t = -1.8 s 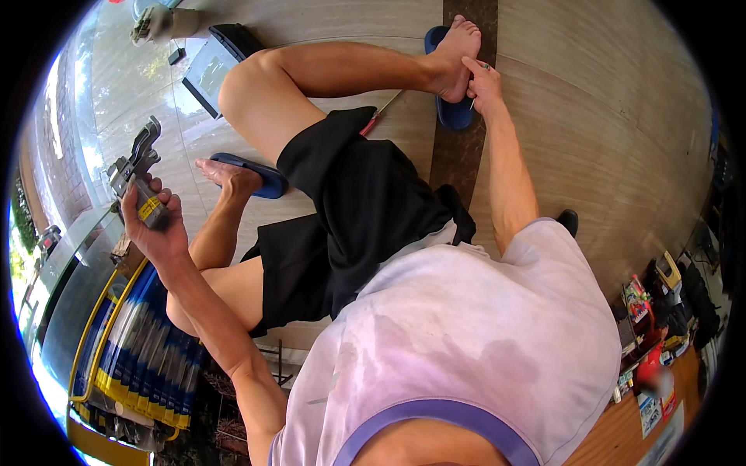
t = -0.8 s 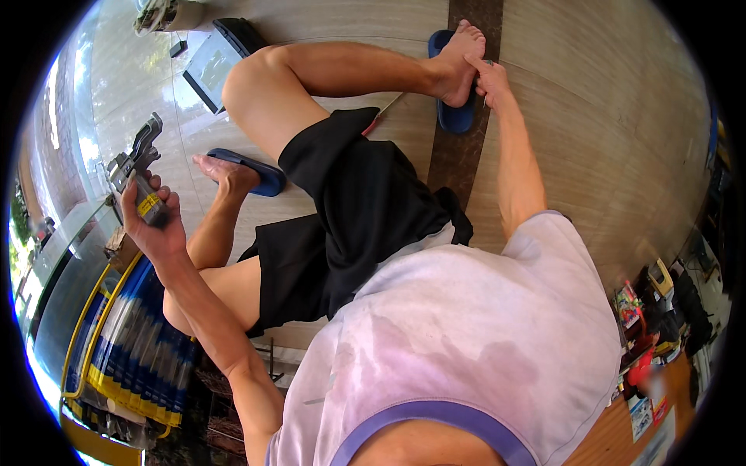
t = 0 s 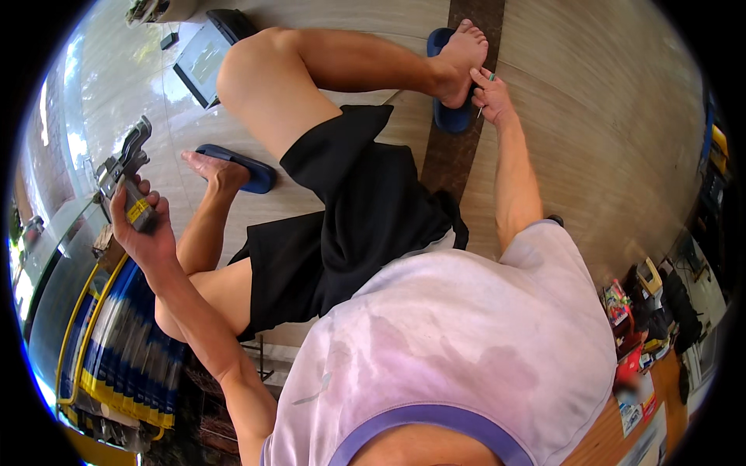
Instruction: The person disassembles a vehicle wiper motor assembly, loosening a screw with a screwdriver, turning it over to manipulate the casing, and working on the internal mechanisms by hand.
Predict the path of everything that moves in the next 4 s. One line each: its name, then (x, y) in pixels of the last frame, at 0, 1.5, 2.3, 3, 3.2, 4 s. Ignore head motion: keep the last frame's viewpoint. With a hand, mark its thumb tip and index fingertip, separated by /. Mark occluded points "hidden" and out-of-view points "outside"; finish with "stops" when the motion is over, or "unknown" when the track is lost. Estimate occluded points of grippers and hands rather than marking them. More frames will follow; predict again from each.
right hand: (472, 68)/(473, 69) (472, 69)/(475, 72) (465, 58)/(473, 71) stops

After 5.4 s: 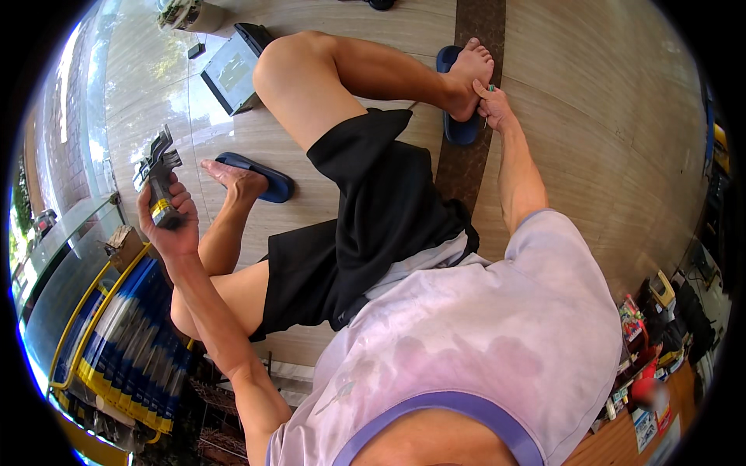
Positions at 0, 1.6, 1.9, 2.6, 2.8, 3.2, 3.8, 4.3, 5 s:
silver metal motor assembly with yellow label: (157, 178) (159, 178) (160, 178) (137, 159) (124, 162) (161, 124) (282, 112) (311, 101) (303, 103)
green-handled screwdriver: (490, 93) (490, 87) (489, 87) (488, 18) outside hidden (312, 39) (322, 20) (271, 19)
left hand: (144, 190)/(172, 172) (147, 187)/(172, 173) (147, 188)/(172, 173) (132, 181)/(147, 159) (128, 176)/(144, 141) (193, 152)/(172, 129) (297, 149)/(275, 131) (323, 135)/(305, 121) (306, 136)/(309, 116)
right hand: (474, 80)/(480, 90) (473, 72)/(478, 84) (472, 73)/(476, 84) (480, 81)/(485, 92) (520, 36)/(526, 48) unknown

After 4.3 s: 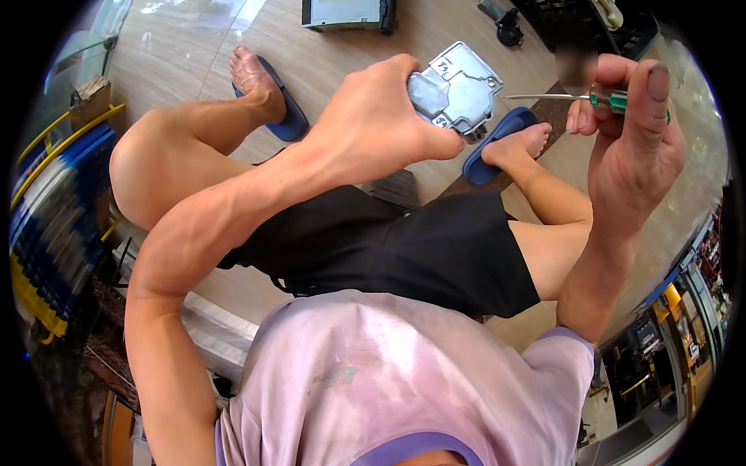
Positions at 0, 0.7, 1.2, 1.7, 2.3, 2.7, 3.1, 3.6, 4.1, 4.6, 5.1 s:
silver metal motor assembly with yellow label: (453, 94) (450, 92) (453, 94) (427, 60) (429, 62) (429, 67) (430, 68) (431, 68) (426, 74) (429, 78) (444, 77)
green-handled screwdriver: (590, 99) (580, 57) (618, 43) (560, 71) (592, 55) (556, 35) (543, 41) (531, 43) (531, 51) (546, 66) (564, 69)
left hand: (450, 140)/(419, 99) (446, 134)/(431, 101) (454, 130)/(444, 113) (426, 69)/(436, 81) (422, 61)/(432, 84) (420, 68)/(434, 88) (421, 70)/(439, 86) (428, 67)/(437, 89) (425, 73)/(434, 94) (430, 80)/(433, 101) (451, 84)/(442, 98)

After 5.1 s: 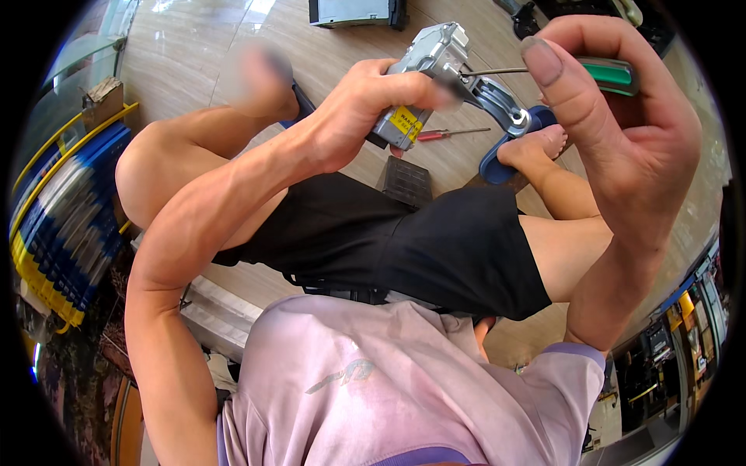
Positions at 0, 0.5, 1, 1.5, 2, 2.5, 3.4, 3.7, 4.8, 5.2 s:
silver metal motor assembly with yellow label: (431, 82) (436, 70) (451, 36) (463, 41) (450, 49) (446, 53) (449, 50) (452, 48) (432, 65) (433, 60)
green-handled screwdriver: (554, 71) (621, 78) (539, 86) (536, 81) (524, 89) (521, 95) (511, 105) (512, 112) (638, 99) (584, 53)
left hand: (437, 91)/(432, 102) (452, 110)/(422, 84) (454, 92)/(426, 52) (443, 1)/(464, 36) (415, 7)/(445, 33) (415, 32)/(441, 40) (476, 132)/(434, 48) (474, 134)/(438, 8) (437, 120)/(423, 20) (440, 113)/(424, 15)
right hand: (531, 65)/(532, 42) (581, 35)/(563, 38) (470, 90)/(487, 17) (489, 78)/(503, 51) (478, 82)/(488, 54) (476, 87)/(487, 56) (479, 97)/(486, 46) (463, 98)/(485, 42) (594, 30)/(588, 29) (593, 45)/(572, 26)

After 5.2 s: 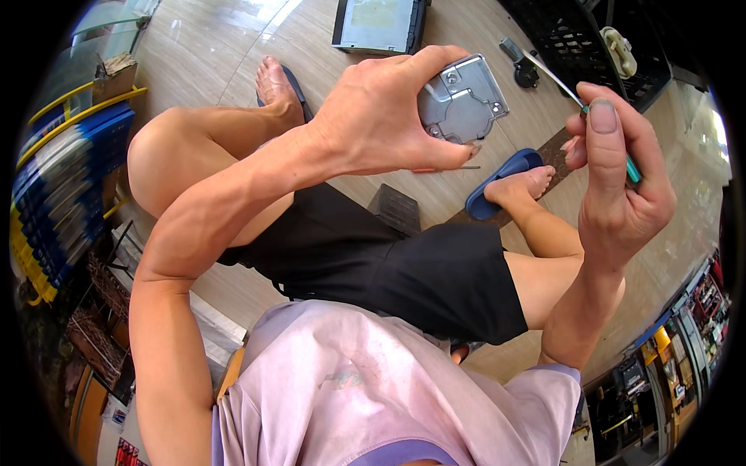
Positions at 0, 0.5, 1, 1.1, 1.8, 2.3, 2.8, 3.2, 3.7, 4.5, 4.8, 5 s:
silver metal motor assembly with yellow label: (460, 101) (461, 100) (459, 95) (460, 96) (465, 95) (466, 102) (463, 108) (453, 106) (447, 94) (448, 100) stops
green-handled screwdriver: (586, 112) (561, 121) (564, 142) (564, 144) (556, 125) (567, 127) (578, 110) (571, 131) (558, 135) (541, 136) (538, 141) (535, 143)
left hand: (458, 147)/(460, 60) (457, 139)/(461, 52) (441, 125)/(468, 47) (439, 124)/(473, 48) (437, 113)/(477, 39) (443, 124)/(475, 54) (444, 139)/(463, 63) (448, 152)/(440, 70) (445, 140)/(429, 64) (442, 141)/(435, 65) stops
right hand: (595, 107)/(581, 89) (553, 126)/(558, 105) (560, 142)/(561, 121) (560, 143)/(561, 123) (556, 128)/(556, 107) (558, 128)/(565, 106) (578, 125)/(586, 103) (559, 136)/(571, 115) (547, 127)/(555, 117) (531, 136)/(539, 126) (533, 140)/(537, 131) (530, 142)/(534, 130)

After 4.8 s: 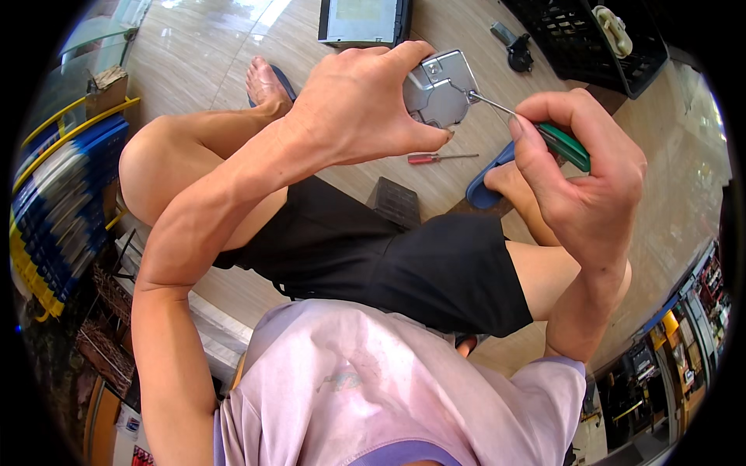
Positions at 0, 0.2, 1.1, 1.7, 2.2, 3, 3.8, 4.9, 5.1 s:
silver metal motor assembly with yellow label: (439, 90) (439, 92) (439, 92) (437, 94) (434, 95) (436, 97) (444, 100) (436, 108) (436, 110)
green-handled screwdriver: (534, 125) (531, 126) (526, 128) (522, 132) (516, 136) (571, 96) (545, 131) (513, 116) (510, 118)
left hand: (432, 132)/(427, 54) (430, 133)/(424, 55) (428, 131)/(424, 57) (426, 132)/(424, 58) (426, 134)/(424, 59) (433, 139)/(411, 74) (444, 44)/(463, 99) (439, 64)/(462, 106) (438, 66)/(460, 106)
right hand: (528, 123)/(532, 114) (525, 125)/(529, 113) (523, 129)/(523, 111) (528, 144)/(522, 124) (523, 154)/(516, 133) (569, 105)/(556, 70) (492, 135)/(508, 97) (466, 137)/(489, 109) (466, 138)/(489, 111)

